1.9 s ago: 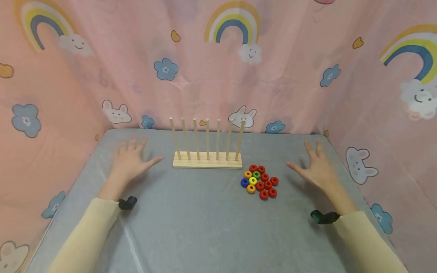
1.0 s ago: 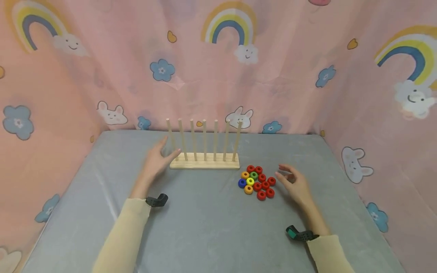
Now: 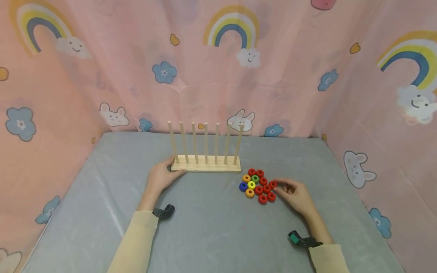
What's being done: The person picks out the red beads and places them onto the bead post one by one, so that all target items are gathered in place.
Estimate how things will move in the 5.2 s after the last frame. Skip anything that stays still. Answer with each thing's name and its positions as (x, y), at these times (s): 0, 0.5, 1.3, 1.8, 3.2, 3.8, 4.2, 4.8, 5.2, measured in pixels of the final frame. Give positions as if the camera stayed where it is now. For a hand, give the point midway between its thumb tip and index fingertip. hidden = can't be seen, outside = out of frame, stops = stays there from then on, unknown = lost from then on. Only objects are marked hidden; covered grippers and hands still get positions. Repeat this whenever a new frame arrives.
red wooden bead: (273, 185) (273, 184) (273, 182) (273, 175) (255, 146) (251, 135) (250, 129) (248, 123) (244, 124)
right hand: (279, 185) (278, 185) (279, 183) (278, 176) (260, 146) (258, 135) (256, 130) (254, 124) (249, 124)

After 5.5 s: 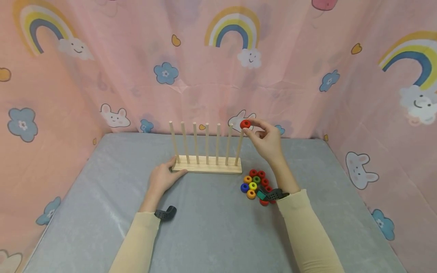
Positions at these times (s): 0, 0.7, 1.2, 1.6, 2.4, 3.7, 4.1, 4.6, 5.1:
red wooden bead: (245, 124) (244, 124) (244, 125) (244, 128) (243, 130) (236, 164) stops
right hand: (250, 125) (250, 125) (249, 125) (248, 127) (248, 130) (275, 163) (279, 185) (277, 192) (278, 197)

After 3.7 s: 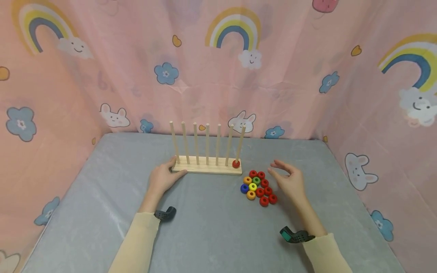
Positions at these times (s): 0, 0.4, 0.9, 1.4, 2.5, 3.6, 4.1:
right hand: (276, 163) (279, 186) (277, 193) (278, 198) stops

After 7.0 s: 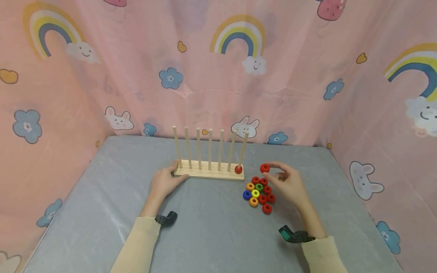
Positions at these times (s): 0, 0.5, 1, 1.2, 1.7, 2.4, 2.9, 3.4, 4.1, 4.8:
red wooden bead: (265, 168) (259, 156) (254, 150) (252, 146) (254, 137) (249, 130) (248, 132) (247, 134) (247, 134) (243, 148)
right hand: (269, 169) (263, 156) (260, 149) (259, 147) (259, 137) (255, 130) (253, 133) stops

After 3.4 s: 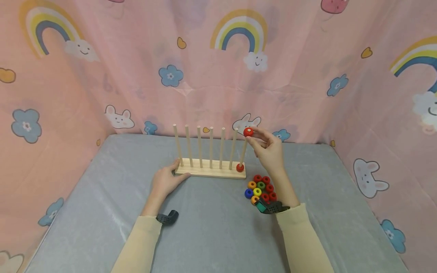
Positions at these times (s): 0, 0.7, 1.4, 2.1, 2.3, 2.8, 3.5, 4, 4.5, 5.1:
red wooden bead: (249, 132) (249, 132) (245, 146) (241, 164) stops
right hand: (254, 132) (254, 132) (254, 132) (262, 137) (269, 144) (279, 161) (280, 172) (275, 177) stops

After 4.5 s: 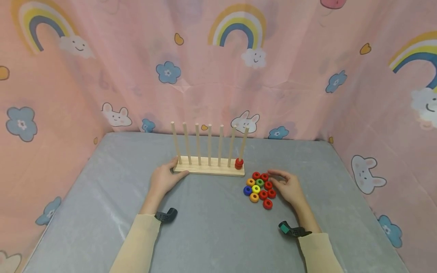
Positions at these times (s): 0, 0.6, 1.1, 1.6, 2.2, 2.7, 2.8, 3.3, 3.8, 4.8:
red wooden bead: (265, 177) (265, 177) (265, 177) (264, 177) (265, 176) (266, 176) (265, 175) (266, 175) (267, 170) (269, 164)
right hand: (274, 175) (272, 177) (271, 178) (270, 178) (271, 176) (270, 176) (270, 176) (271, 175) (272, 171) (275, 165)

